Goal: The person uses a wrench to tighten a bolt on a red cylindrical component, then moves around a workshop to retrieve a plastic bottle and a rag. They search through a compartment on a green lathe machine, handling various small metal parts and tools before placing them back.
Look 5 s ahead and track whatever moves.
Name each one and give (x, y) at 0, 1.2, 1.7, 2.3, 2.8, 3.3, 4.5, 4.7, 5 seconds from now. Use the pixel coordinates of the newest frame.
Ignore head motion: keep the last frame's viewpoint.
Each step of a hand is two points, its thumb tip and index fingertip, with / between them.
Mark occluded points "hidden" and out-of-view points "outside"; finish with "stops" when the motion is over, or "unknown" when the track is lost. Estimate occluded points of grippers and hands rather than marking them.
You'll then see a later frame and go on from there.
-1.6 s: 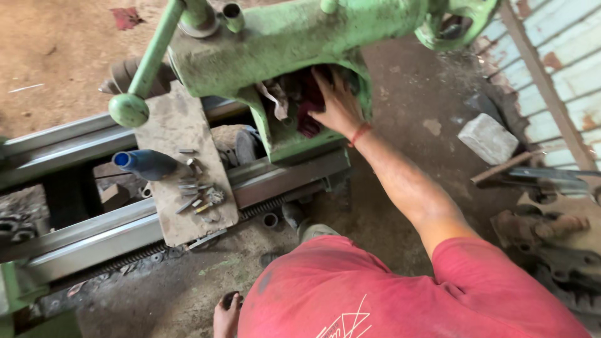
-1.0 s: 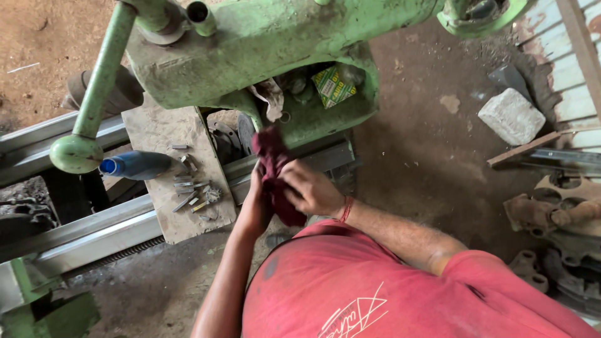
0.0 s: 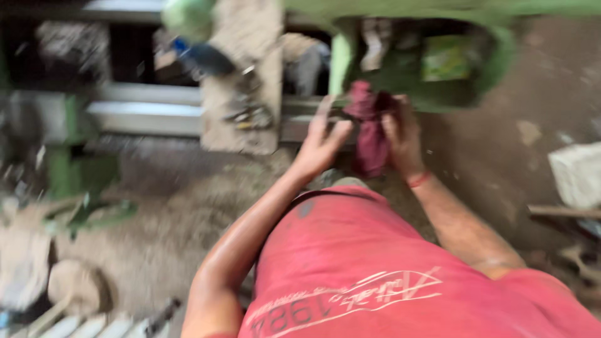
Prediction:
maroon rag: (369, 127) (321, 123) (337, 136) (320, 156) (316, 155) (322, 155) stops
green and yellow packet: (445, 58) (445, 58) (445, 58) (427, 53) (376, 88) (359, 81) (371, 76) stops
clear plastic bag: hidden hidden hidden hidden (415, 61) (406, 45) (438, 70) stops
pale crumpled cloth strip: (375, 43) (375, 43) (375, 43) (375, 43) (375, 43) (375, 43) (391, 26) (369, 43) (369, 34)
left hand: (345, 128)/(331, 100) (301, 80)/(328, 83) (314, 91)/(332, 99) (324, 122)/(328, 132) (316, 127)/(321, 131) (320, 127)/(328, 128) stops
right hand: (380, 114)/(380, 102) (336, 133)/(321, 121) (338, 142)/(316, 105) (406, 77)/(440, 41) (366, 102)/(387, 74) (342, 101)/(359, 73) (401, 14)/(401, 9) (349, 70)/(360, 56) (392, 71)/(395, 63)

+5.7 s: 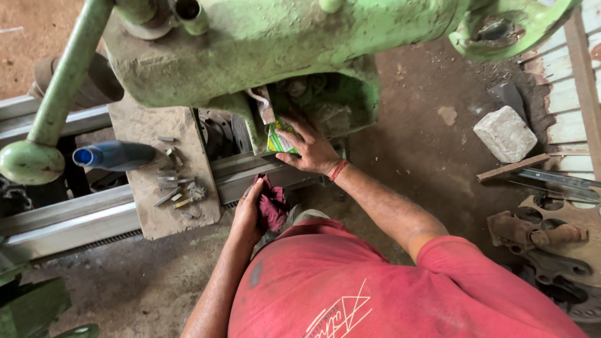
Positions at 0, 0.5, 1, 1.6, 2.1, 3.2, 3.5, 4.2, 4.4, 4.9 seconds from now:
maroon rag: (271, 205) (273, 199) (278, 200) (272, 199) (271, 197) (286, 192) (288, 183) (271, 187) (269, 185) (231, 239)
green and yellow packet: (281, 138) (283, 123) stops
long thin metal rod: hidden hidden hidden hidden hidden (302, 128) (276, 148) (262, 165) (257, 164) (190, 110)
left hand: (259, 181)/(267, 178) (260, 177)/(268, 173) (265, 176)/(274, 174) (258, 177)/(265, 173) (258, 174)/(266, 170) (276, 167)/(281, 162) (277, 164)/(279, 151) (245, 168)/(254, 163) (241, 169)/(247, 161) (202, 230)/(209, 222)
right hand: (281, 156)/(281, 131) (285, 84)/(290, 58) (289, 99)/(287, 66) (319, 78)/(323, 52) (331, 71)/(329, 62) (335, 141)/(335, 135) (318, 150)/(317, 143) (318, 160)/(315, 153) (311, 162)/(308, 162) (215, 136)/(213, 138)

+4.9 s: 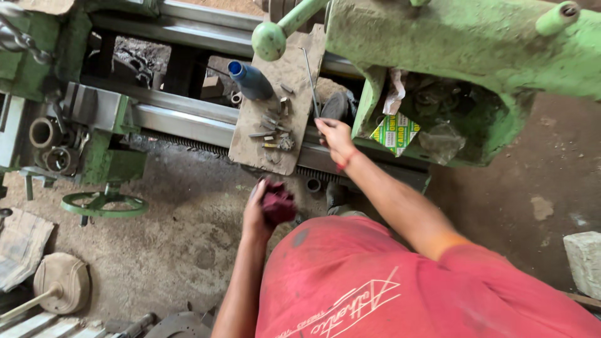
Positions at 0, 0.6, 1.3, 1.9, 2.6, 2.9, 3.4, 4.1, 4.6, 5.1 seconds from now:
maroon rag: (278, 204) (261, 236) (299, 199) (288, 212) (291, 207) (288, 212) (292, 206) (283, 211) (289, 206) (289, 207)
long thin metal rod: (311, 84) (306, 80) (302, 75) stops
clear plastic bag: (441, 143) (441, 143) (441, 143) (441, 143) (441, 143) (441, 143) (441, 143) (441, 143) (470, 120) (468, 120)
left hand: (262, 183)/(269, 180) (242, 220)/(254, 218) (288, 176)/(294, 176) (273, 193)/(281, 192) (276, 187)/(282, 188) (275, 192)/(283, 193) (277, 187)/(284, 187) (271, 191)/(279, 192) (278, 184)/(286, 185) (279, 185)/(287, 187)
right hand: (313, 115)/(310, 115) (312, 145)/(307, 140) (462, 100)/(480, 79) (462, 100)/(476, 81) (460, 98)/(469, 83) (459, 94)/(473, 80) (465, 89)/(470, 81) (464, 104)/(471, 93) (428, 144)/(433, 138) (414, 162)/(428, 142)

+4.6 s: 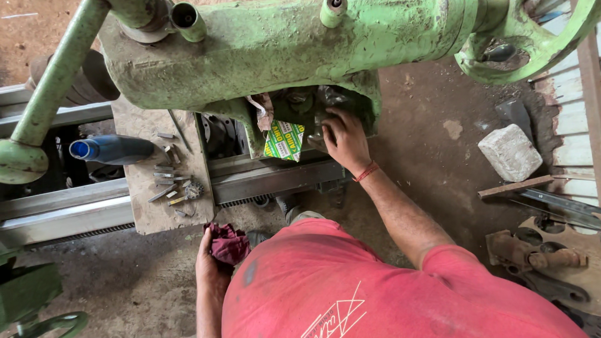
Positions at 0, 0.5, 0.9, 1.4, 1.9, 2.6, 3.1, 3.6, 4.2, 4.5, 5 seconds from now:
maroon rag: (229, 244) (229, 245) (235, 238) (233, 241) (222, 240) (214, 224) (213, 224) (218, 220) (218, 227) (218, 232) (217, 224)
clear plastic bag: (331, 105) (335, 102) (332, 98) (330, 100) hidden hidden (340, 103) (334, 105) (348, 104) (348, 104) (320, 104)
left hand: (207, 229)/(217, 225) (209, 230)/(219, 227) (214, 223)/(222, 220) (210, 231)/(218, 226) (201, 224)/(211, 221) (194, 208)/(205, 205) (194, 205)/(206, 204) (201, 198)/(209, 195) (196, 212)/(202, 207) (197, 214)/(205, 211) (197, 204)/(204, 202)
right hand: (324, 129)/(325, 122) (320, 149)/(323, 127) (332, 105)/(332, 98) (331, 102)/(336, 95) (307, 90)/(308, 75) (303, 74)/(305, 63) (347, 100)/(348, 97) (320, 123)/(319, 116) (280, 100)/(291, 103) (283, 106)/(286, 103) (331, 84)/(329, 78)

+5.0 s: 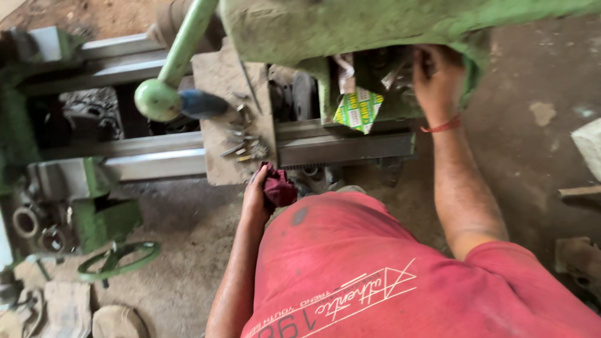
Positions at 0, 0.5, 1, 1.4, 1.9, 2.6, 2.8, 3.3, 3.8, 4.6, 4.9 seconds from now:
maroon rag: (278, 187) (275, 197) (268, 203) (271, 199) (272, 198) (273, 197) (276, 194) (278, 198) (279, 198) (280, 201) (287, 193)
clear plastic bag: (400, 75) (392, 72) (392, 72) (418, 74) (420, 66) (430, 69) (427, 67) (417, 64) (400, 97) stops
left hand: (263, 165)/(268, 164) (258, 175)/(266, 178) (252, 177)/(258, 180) (256, 174)/(261, 177) (258, 173)/(262, 175) (260, 173)/(264, 174) (265, 171)/(269, 172) (267, 174)/(271, 177) (268, 174)/(272, 175) (267, 178)/(272, 181) (278, 171)/(283, 172)
right hand: (419, 52)/(418, 46) (419, 48)/(420, 42) (419, 48)/(429, 31) (374, 100)/(378, 91) (421, 83)/(426, 82) (426, 92)/(436, 89) (418, 95)/(430, 88) (388, 86)/(394, 84) (400, 24)/(410, 7) (398, 82)/(405, 78) (391, 93)/(394, 88)

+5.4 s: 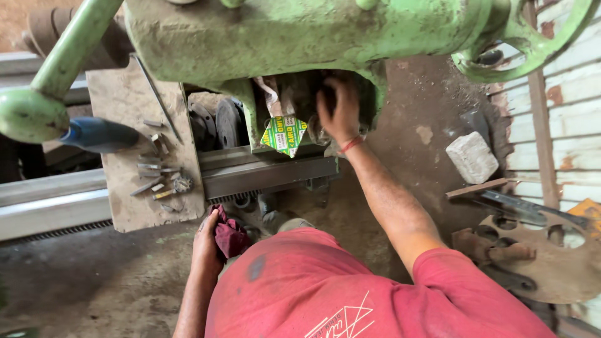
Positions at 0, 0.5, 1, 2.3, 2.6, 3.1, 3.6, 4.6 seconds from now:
maroon rag: (230, 236) (234, 237) (235, 233) (222, 235) (221, 233) (219, 237) stops
clear plastic bag: (319, 134) (319, 134) (319, 134) (332, 122) (325, 90) (334, 82) (350, 85) (350, 85)
pale crumpled cloth strip: (270, 96) (270, 96) (270, 96) (270, 96) (270, 96) (270, 96) (270, 99) (271, 77)
left hand: (213, 213)/(220, 209) (218, 216)/(225, 214) (221, 210)/(229, 207) (205, 213)/(213, 211) (204, 210)/(211, 209) (200, 216)/(208, 214) (202, 212)/(209, 212) (198, 218)/(206, 215)
right hand: (320, 98)/(327, 81) (330, 87)/(345, 70) (339, 108)/(347, 93) (331, 115)/(327, 104) (327, 83)/(330, 66) (335, 80)/(330, 69) (263, 124)/(275, 77) (276, 69)/(284, 42)

